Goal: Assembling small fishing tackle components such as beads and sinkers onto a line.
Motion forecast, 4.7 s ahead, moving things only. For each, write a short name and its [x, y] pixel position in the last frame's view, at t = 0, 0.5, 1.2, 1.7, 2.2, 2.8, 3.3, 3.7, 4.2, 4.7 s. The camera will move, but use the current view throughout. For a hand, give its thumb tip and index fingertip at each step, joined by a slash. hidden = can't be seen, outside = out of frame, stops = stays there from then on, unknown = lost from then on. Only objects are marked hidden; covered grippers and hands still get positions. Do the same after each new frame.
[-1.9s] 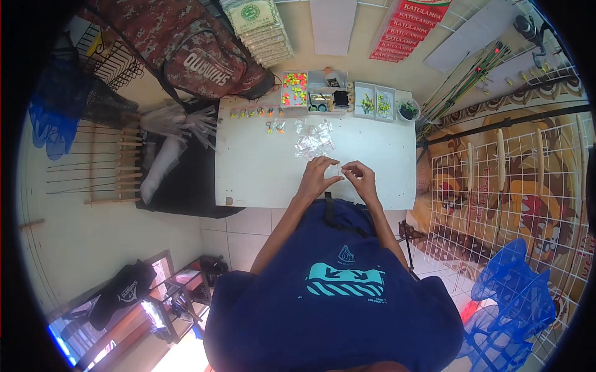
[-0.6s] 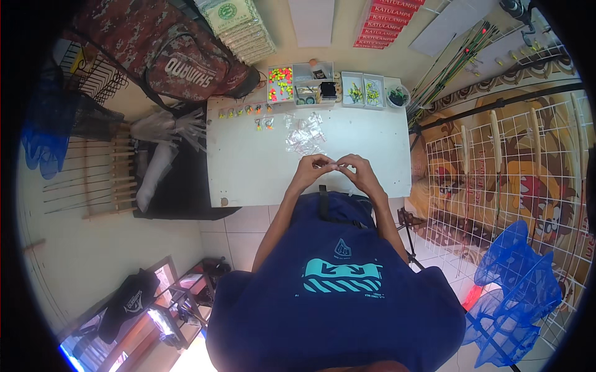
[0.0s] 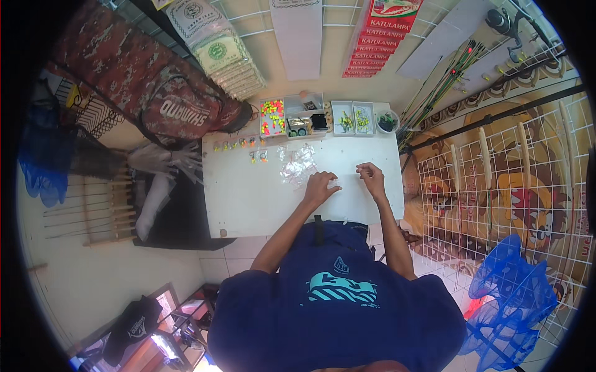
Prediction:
fishing line rig with yellow-green beads: hidden hidden [350, 122] [348, 110] [321, 170] [317, 172] [301, 162] [289, 162] [295, 161] [314, 152]
fishing line rig with yellow-green beads: hidden hidden hidden hidden hidden hidden hidden hidden [345, 125] [328, 133]
left hand: [340, 189]/[334, 180] [330, 189]/[322, 166] [323, 193]/[317, 178] [319, 183]/[311, 169] [321, 173]/[319, 167] [312, 170]/[311, 169] [300, 165]/[299, 162] [288, 165]/[287, 163] [292, 164]/[291, 162] [313, 153]/[311, 151]
right hand: [359, 169]/[357, 167] [348, 123]/[347, 121] [349, 121]/[350, 118] [351, 110]/[348, 108] [324, 173]/[323, 172] [326, 184]/[327, 184] [348, 138]/[348, 136] [340, 126]/[343, 122] [344, 119]/[344, 118] [333, 136]/[332, 135]

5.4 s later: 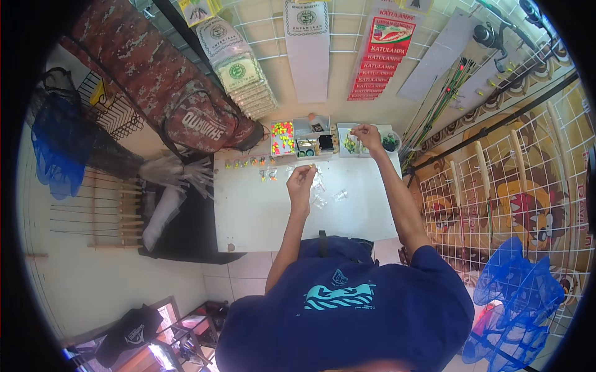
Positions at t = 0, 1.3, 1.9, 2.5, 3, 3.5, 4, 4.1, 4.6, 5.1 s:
fishing line rig with yellow-green beads: [314, 167] [304, 175] [319, 172] [324, 177] [323, 178] [330, 181] [332, 181] [333, 182] [326, 183] [301, 175]
fishing line rig with yellow-green beads: [350, 136] [350, 136] [322, 171] [325, 177] hidden hidden hidden hidden hidden hidden
left hand: [313, 170]/[312, 168] [304, 177]/[303, 175] [318, 176]/[317, 174] [322, 177]/[321, 175] [319, 177]/[319, 176] [328, 181]/[328, 180] [331, 184]/[332, 182] [332, 185]/[334, 182] [320, 181]/[322, 180] [297, 176]/[300, 176]
right hand: [351, 132]/[351, 130] [350, 135]/[352, 134] [324, 175]/[324, 172] [326, 182]/[327, 179] [338, 189]/[337, 186] [333, 184]/[333, 182] [335, 186]/[335, 184] [336, 187]/[335, 185] [339, 196]/[339, 194] [355, 142]/[355, 140]

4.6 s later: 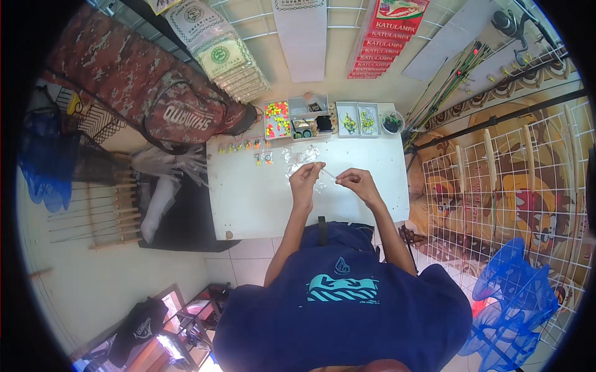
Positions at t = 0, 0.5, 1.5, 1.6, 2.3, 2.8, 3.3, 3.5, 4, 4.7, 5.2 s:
fishing line rig with yellow-green beads: [325, 168] [298, 160] [294, 164] [293, 165] [300, 168] [291, 177] [292, 175] stops
left hand: [319, 166]/[321, 165] [294, 162]/[297, 160] [288, 167]/[292, 166] [288, 167]/[292, 166] [293, 170]/[297, 169] [286, 177]/[290, 176] stops
right hand: [339, 181]/[339, 179] [356, 122]/[356, 119] [350, 122]/[351, 121] [350, 122]/[350, 121] [353, 113]/[356, 109] [353, 112]/[359, 108] [355, 116]/[361, 110] [357, 114]/[358, 111] stops

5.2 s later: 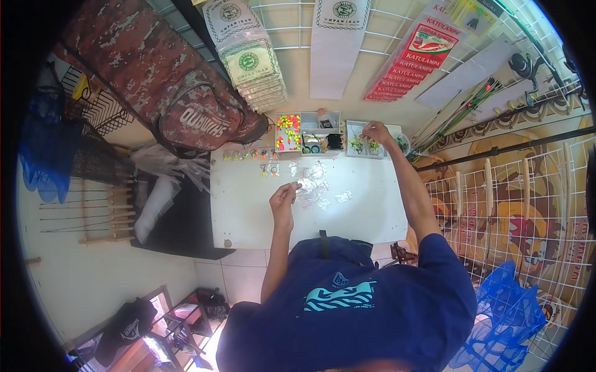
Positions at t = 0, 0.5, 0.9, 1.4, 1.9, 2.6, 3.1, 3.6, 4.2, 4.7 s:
fishing line rig with yellow-green beads: [300, 185] [301, 186] [300, 187] [301, 190] [304, 189] [309, 189] [350, 158] [363, 137] [360, 142] [362, 133]
fishing line rig with yellow-green beads: [360, 137] [360, 134] [360, 134] [359, 134] [359, 132] [363, 130] [361, 133] [365, 132] [379, 113] [370, 131]
right hand: [361, 133]/[365, 133] [361, 134]/[361, 132] [359, 134]/[362, 132] [361, 132]/[361, 130] [359, 133]/[362, 131] [362, 127]/[362, 127] [365, 130]/[364, 129] [368, 130]/[367, 129] [381, 114]/[379, 110] [373, 135]/[373, 133]

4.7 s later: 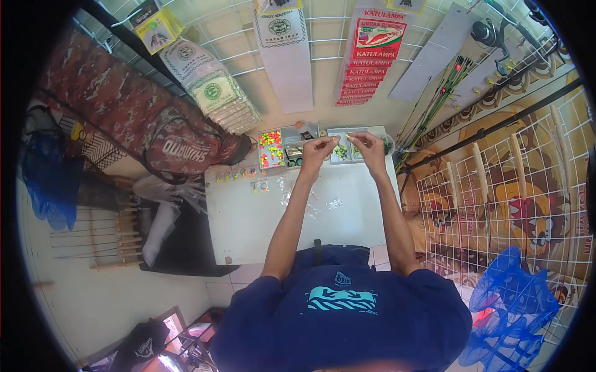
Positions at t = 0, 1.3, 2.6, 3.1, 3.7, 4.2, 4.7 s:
fishing line rig with yellow-green beads: [338, 139] [332, 166] [333, 171] [333, 175] [330, 176] [340, 185] [340, 188]
fishing line rig with yellow-green beads: [346, 136] [333, 168] hidden hidden hidden hidden hidden
left hand: [336, 143]/[338, 141] [329, 166]/[330, 163] [326, 173]/[327, 164] [331, 175]/[334, 173] [323, 177]/[328, 175] [338, 187]/[341, 185] [337, 189]/[340, 187]
right hand: [350, 139]/[350, 138] [334, 175]/[338, 170] [336, 170]/[336, 164] [336, 166]/[338, 162] [340, 179]/[339, 177] [339, 178]/[338, 177] [337, 172]/[336, 172]

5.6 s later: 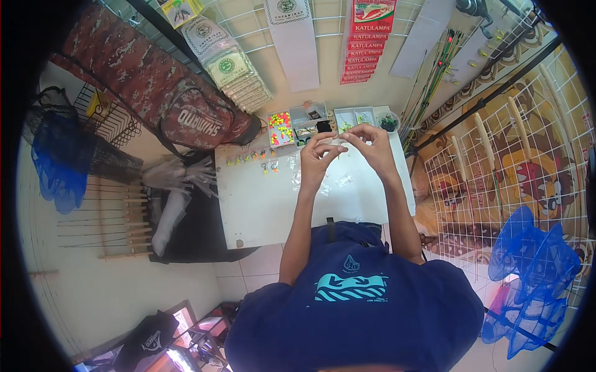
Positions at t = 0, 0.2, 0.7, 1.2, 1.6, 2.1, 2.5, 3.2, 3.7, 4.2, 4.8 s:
fishing line rig with yellow-green beads: [343, 148] [343, 148] [343, 157] [343, 168] [341, 169] [338, 154] [337, 154] [334, 160] [332, 153] [337, 158] [338, 167]
left hand: [340, 149]/[340, 142] [342, 152]/[340, 146] [343, 161]/[341, 159] [341, 172]/[339, 170] [340, 173]/[337, 170] [339, 159]/[332, 134] [336, 156]/[328, 137] [334, 154]/[324, 139] [328, 151]/[317, 137] [334, 159]/[334, 144] [335, 152]/[325, 138]
right hand: [344, 137]/[345, 137] [345, 138]/[346, 139] [361, 144]/[361, 133] [351, 169]/[350, 165] [353, 164]/[354, 161] [344, 150]/[346, 146] [352, 141]/[352, 136] [335, 162]/[338, 158] [340, 158]/[341, 154] [344, 159]/[346, 155] [339, 160]/[338, 154]

